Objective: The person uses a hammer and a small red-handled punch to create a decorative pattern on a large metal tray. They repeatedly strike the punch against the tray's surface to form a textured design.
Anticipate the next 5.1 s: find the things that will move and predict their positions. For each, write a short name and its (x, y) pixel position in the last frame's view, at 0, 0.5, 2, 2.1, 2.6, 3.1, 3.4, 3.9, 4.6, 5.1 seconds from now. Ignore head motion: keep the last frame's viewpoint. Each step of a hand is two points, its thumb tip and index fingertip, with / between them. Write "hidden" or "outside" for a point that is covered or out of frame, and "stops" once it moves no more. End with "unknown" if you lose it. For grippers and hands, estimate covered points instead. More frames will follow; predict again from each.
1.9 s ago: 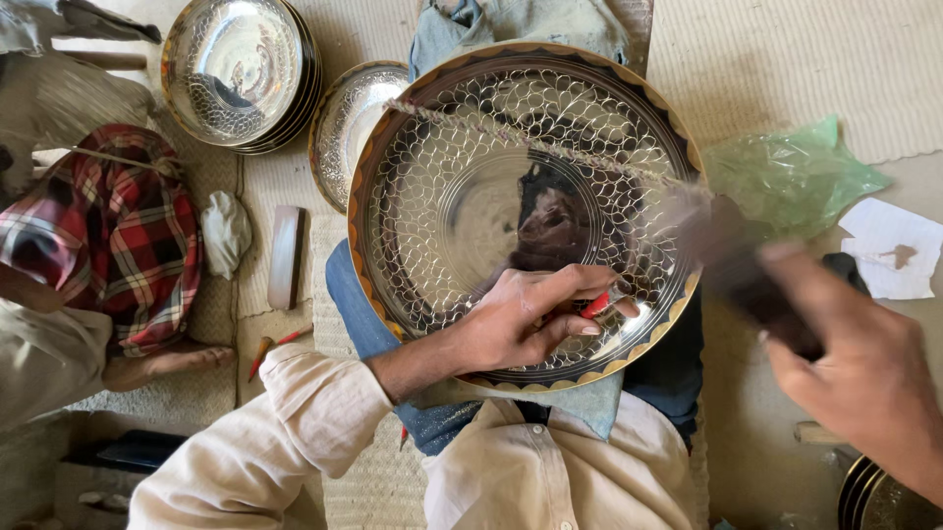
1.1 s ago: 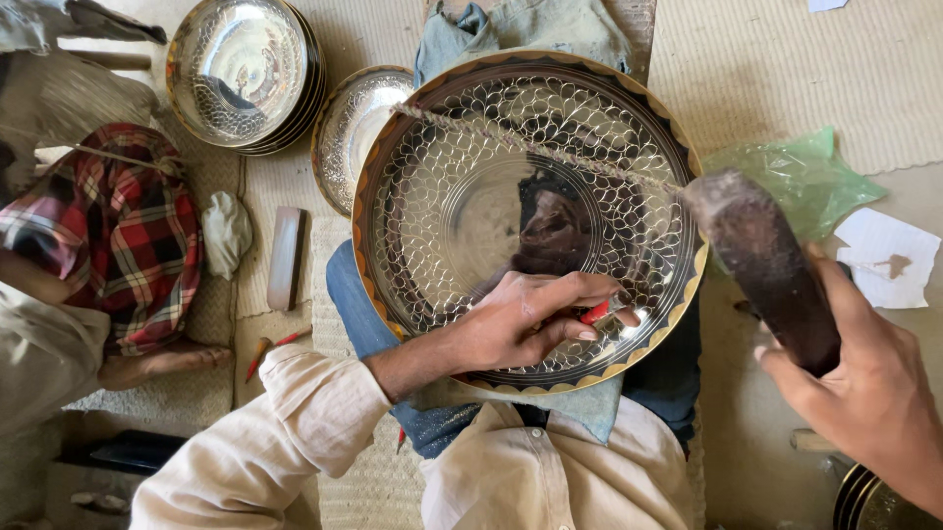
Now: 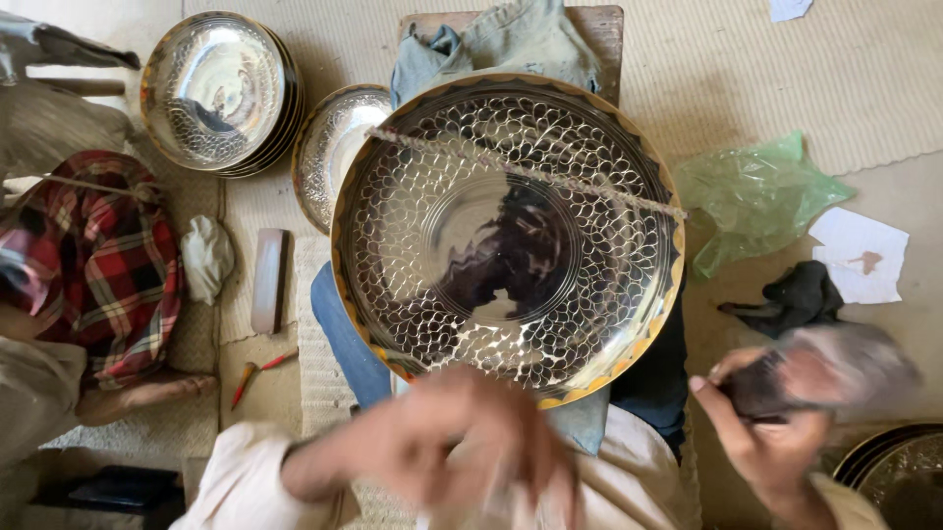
dark wooden mallet stick: (818, 375) (823, 427) (702, 354) (811, 338) (698, 341) (687, 338) (785, 327) (828, 313) (701, 347) (754, 354)
left hand: (478, 426)/(497, 384) (411, 503)/(429, 469) (584, 365)/(635, 342) (588, 371)/(634, 339) (582, 369)/(640, 344) (574, 358)/(638, 332) (587, 372)/(633, 336) (592, 375)/(633, 341) (586, 374)/(631, 351) (578, 364)/(634, 344)
right hand: (702, 376)/(764, 343) (677, 391)/(779, 359) (730, 398)/(768, 352) (724, 394)/(821, 325) (719, 385)/(744, 333) (729, 382)/(737, 335) (720, 379)/(778, 342) (732, 374)/(797, 319) (749, 385)/(750, 332) (755, 404)/(802, 343)

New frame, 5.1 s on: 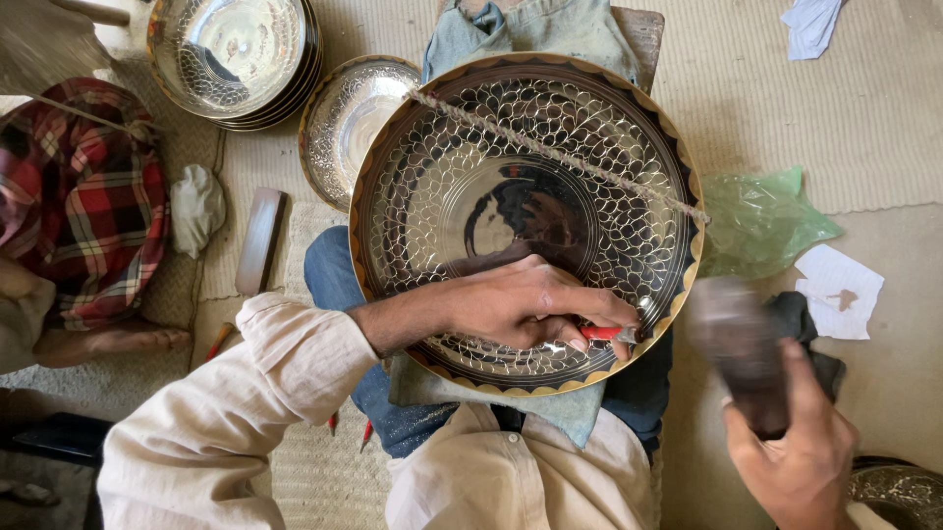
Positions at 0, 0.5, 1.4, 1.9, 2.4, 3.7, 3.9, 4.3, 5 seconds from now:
dark wooden mallet stick: (744, 356) (733, 360) (681, 325) (722, 321) (740, 374) (752, 254) (727, 262) (679, 287) (706, 282)
small red-handled metal punch: (606, 333) (603, 319) (605, 321) (606, 321) (593, 296) stops
left hand: (578, 341)/(641, 324) (587, 341)/(635, 304) (582, 339)/(630, 305) (576, 331)/(623, 305) (581, 317)/(611, 276) (582, 315)/(613, 279) (586, 317)/(608, 274) (585, 321)/(618, 280) (591, 321)/(621, 281)
right hand: (737, 405)/(794, 347) (742, 401)/(796, 359) (719, 378)/(741, 315) (718, 372)/(772, 309) (647, 368)/(680, 356) (731, 347)/(796, 250) (721, 349)/(772, 257) (720, 338)/(740, 267) (721, 351)/(772, 262)

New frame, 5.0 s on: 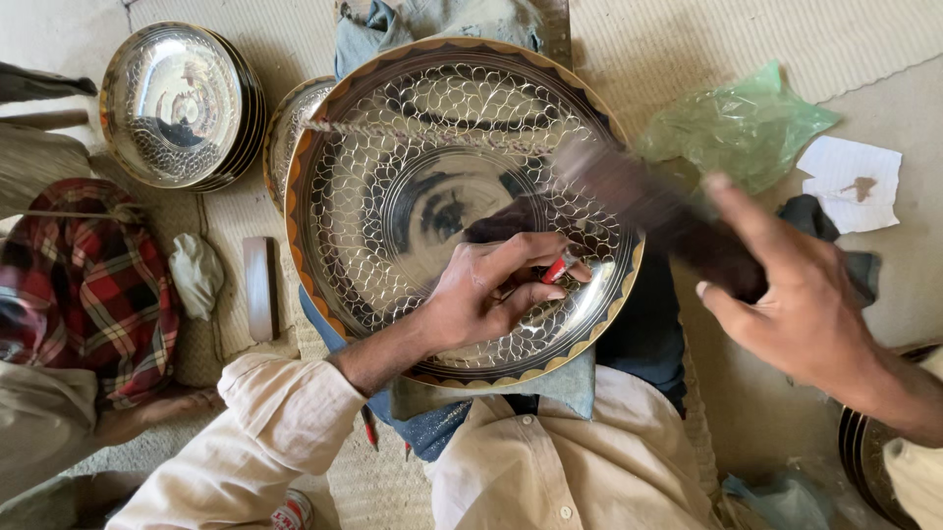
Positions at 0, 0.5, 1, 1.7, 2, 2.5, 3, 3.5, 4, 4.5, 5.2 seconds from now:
dark wooden mallet stick: (666, 218) (727, 174) (644, 248) (646, 242) (701, 206) (708, 198) (714, 203) (693, 243) (776, 242) (863, 330) (626, 239)
small red-handled metal punch: (556, 271) (558, 268) (555, 272) (560, 271) (562, 268) (559, 271) (558, 273) (518, 231) (547, 245) (561, 268) (556, 268)
left hand: (557, 293)/(570, 245) (556, 293)/(569, 242) (558, 297)/(575, 255) (558, 295)/(576, 247) (559, 294)/(571, 241) (553, 295)/(570, 242) (554, 298)/(574, 248) (533, 252)/(534, 203) (549, 276)/(552, 209) (550, 291)/(575, 245) (552, 295)/(580, 256)
right hand: (704, 284)/(723, 179) (710, 283)/(757, 164) (737, 280)/(688, 217) (723, 282)/(695, 216) (713, 283)/(738, 193) (705, 277)/(728, 204) (710, 282)/(749, 181) (691, 300)/(736, 232) (674, 314)/(718, 273) (764, 302)/(869, 266) (713, 283)/(687, 217)

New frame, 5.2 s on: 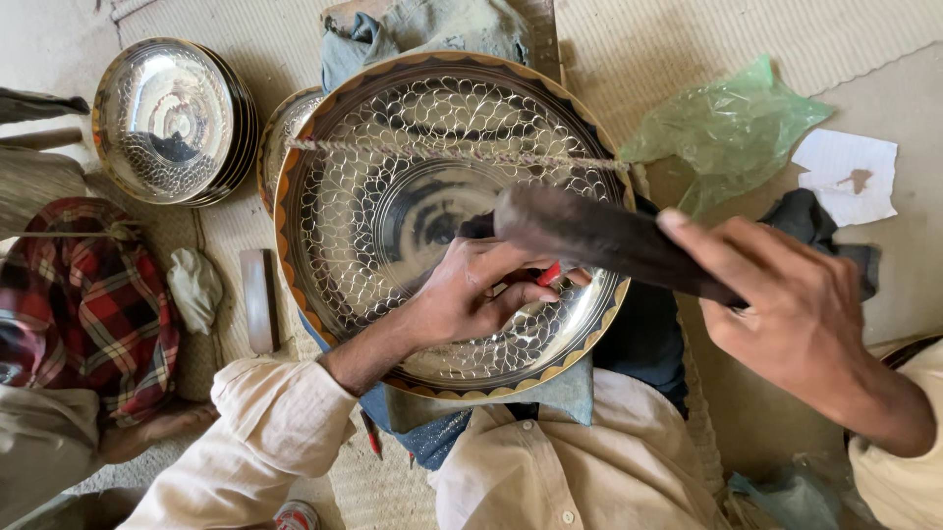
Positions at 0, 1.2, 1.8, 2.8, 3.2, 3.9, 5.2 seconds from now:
dark wooden mallet stick: (619, 243) (826, 171) (628, 240) (676, 189) (681, 183) (627, 247) (710, 195)
left hand: (547, 300)/(572, 262) (548, 290)/(555, 242) (547, 295)/(558, 243) (548, 293)/(559, 248) stops
right hand: (708, 283)/(677, 220) (720, 276)/(826, 164) (727, 287)/(672, 194) (722, 267)/(722, 160) (721, 275)/(714, 172) (722, 268)/(679, 196) (704, 284)/(708, 203)

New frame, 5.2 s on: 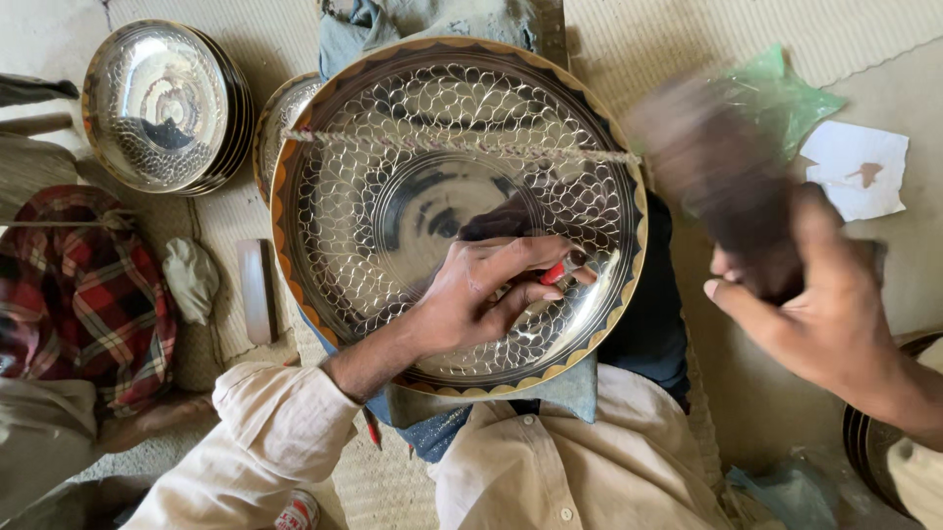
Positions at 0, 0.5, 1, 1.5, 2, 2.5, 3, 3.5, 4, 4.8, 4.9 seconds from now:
dark wooden mallet stick: (722, 188) (744, 277) (881, 285) (632, 247) (679, 221) (742, 171) (651, 263) (861, 245) (701, 221) (701, 177) (641, 255)
small red-handled metal punch: (557, 272) (556, 277) (563, 280) (563, 287) (568, 285) (567, 285) (562, 292) (561, 282) (554, 278) (558, 293) (558, 293)
left hand: (551, 294)/(565, 248) (557, 305)/(564, 245) (548, 308)/(575, 259) (552, 309)/(575, 261) (552, 305)/(571, 254) (557, 310)/(571, 259) (556, 311)/(578, 278) (553, 305)/(566, 257) (561, 306)/(562, 248) (556, 315)/(563, 262) (554, 316)/(570, 266)
right hand: (713, 279)/(720, 196) (647, 303)/(672, 285) (762, 287)/(825, 253) (716, 293)/(675, 207) (718, 295)/(715, 200) (720, 299)/(717, 201) (738, 294)/(731, 203) (760, 268)/(786, 265) (714, 298)/(739, 199) (723, 288)/(703, 178) (727, 291)/(695, 197)

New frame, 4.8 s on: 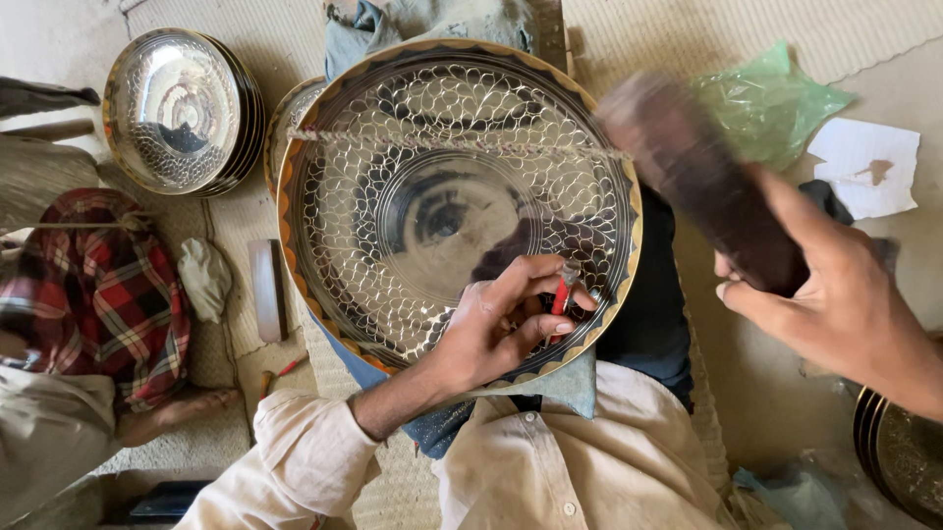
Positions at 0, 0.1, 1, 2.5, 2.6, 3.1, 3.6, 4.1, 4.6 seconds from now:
dark wooden mallet stick: (704, 184) (645, 261) (648, 265) (796, 151) (868, 211) (676, 220) (710, 170) (716, 166) (659, 252)
small red-handled metal punch: (561, 297) (562, 298) (563, 302) (563, 280) (564, 278) (563, 285) (563, 285) (566, 286) (562, 294)
left hand: (559, 319)/(567, 267) (557, 320)/(574, 271) (563, 326)/(576, 273) (568, 309)/(557, 249) (568, 310)/(559, 252) (569, 307)/(563, 249) (569, 312)/(563, 254) (566, 313)/(561, 260) (564, 320)/(565, 267)
right hand: (727, 294)/(706, 185) (731, 297)/(698, 203) (739, 304)/(713, 202) (761, 286)/(813, 217) (768, 261)/(788, 250) (763, 291)/(707, 193) (762, 282)/(725, 162) (743, 289)/(709, 172) (756, 290)/(715, 191)

